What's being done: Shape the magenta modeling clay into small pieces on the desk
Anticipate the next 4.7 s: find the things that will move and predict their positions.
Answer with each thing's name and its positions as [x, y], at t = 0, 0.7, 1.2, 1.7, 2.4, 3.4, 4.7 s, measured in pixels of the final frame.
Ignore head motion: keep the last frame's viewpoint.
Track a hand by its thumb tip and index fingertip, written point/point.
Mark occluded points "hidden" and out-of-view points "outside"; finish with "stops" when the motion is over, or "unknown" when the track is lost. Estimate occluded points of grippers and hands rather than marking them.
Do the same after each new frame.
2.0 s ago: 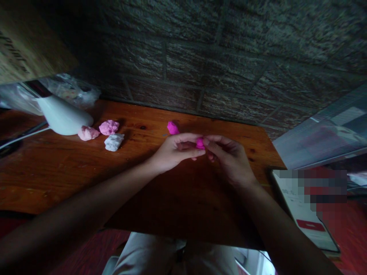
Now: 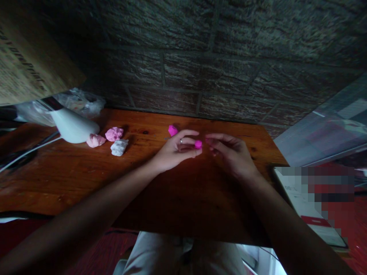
small magenta clay figure: [198, 144] [198, 155] [195, 156] [195, 156] [195, 156] [195, 156] [199, 144]
tiny magenta clay scrap: hidden hidden [199, 143] [187, 130] hidden hidden hidden
left hand: [202, 153]/[200, 136] [201, 156]/[199, 147] [201, 147]/[202, 147] [187, 132]/[187, 133] [173, 132]/[177, 131] [192, 141]/[192, 134] [206, 154]/[202, 142]
right hand: [207, 140]/[206, 137] [202, 141]/[203, 141] [199, 141]/[198, 143] [213, 134]/[213, 134] [209, 139]/[208, 136] [207, 140]/[207, 137] [219, 133]/[215, 133]

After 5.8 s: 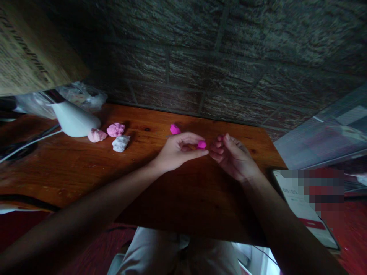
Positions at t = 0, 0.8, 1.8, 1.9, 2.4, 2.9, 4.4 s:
right hand: [223, 135]/[217, 142] [216, 140]/[213, 141] [219, 136]/[215, 144] [219, 136]/[215, 145] [214, 139]/[210, 145] [201, 149]/[201, 148] [204, 148]/[202, 148]

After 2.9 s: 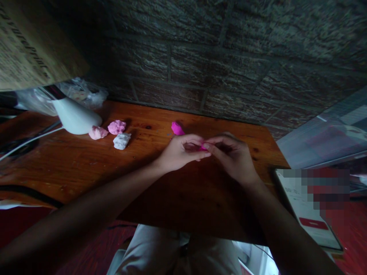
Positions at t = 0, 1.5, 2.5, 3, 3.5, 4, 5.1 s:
left hand: [213, 158]/[206, 149] [210, 155]/[205, 146] [208, 143]/[209, 137] [203, 138]/[205, 139] [206, 140]/[207, 140] [204, 141]/[207, 139] [207, 147]/[208, 140]
right hand: [204, 147]/[204, 146] [206, 146]/[205, 146] [210, 142]/[205, 140] [206, 148]/[204, 140] [207, 145]/[204, 141] [208, 143]/[206, 140] [211, 143]/[205, 136]

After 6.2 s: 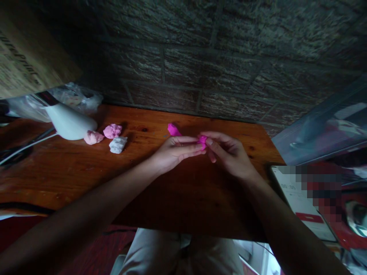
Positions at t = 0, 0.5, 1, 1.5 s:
left hand: [204, 148]/[205, 141] [204, 147]/[205, 137] [205, 148]/[205, 139] [200, 141]/[201, 131]
right hand: [206, 142]/[199, 135] [207, 141]/[200, 133] [207, 139]/[198, 134] [210, 135]/[204, 132]

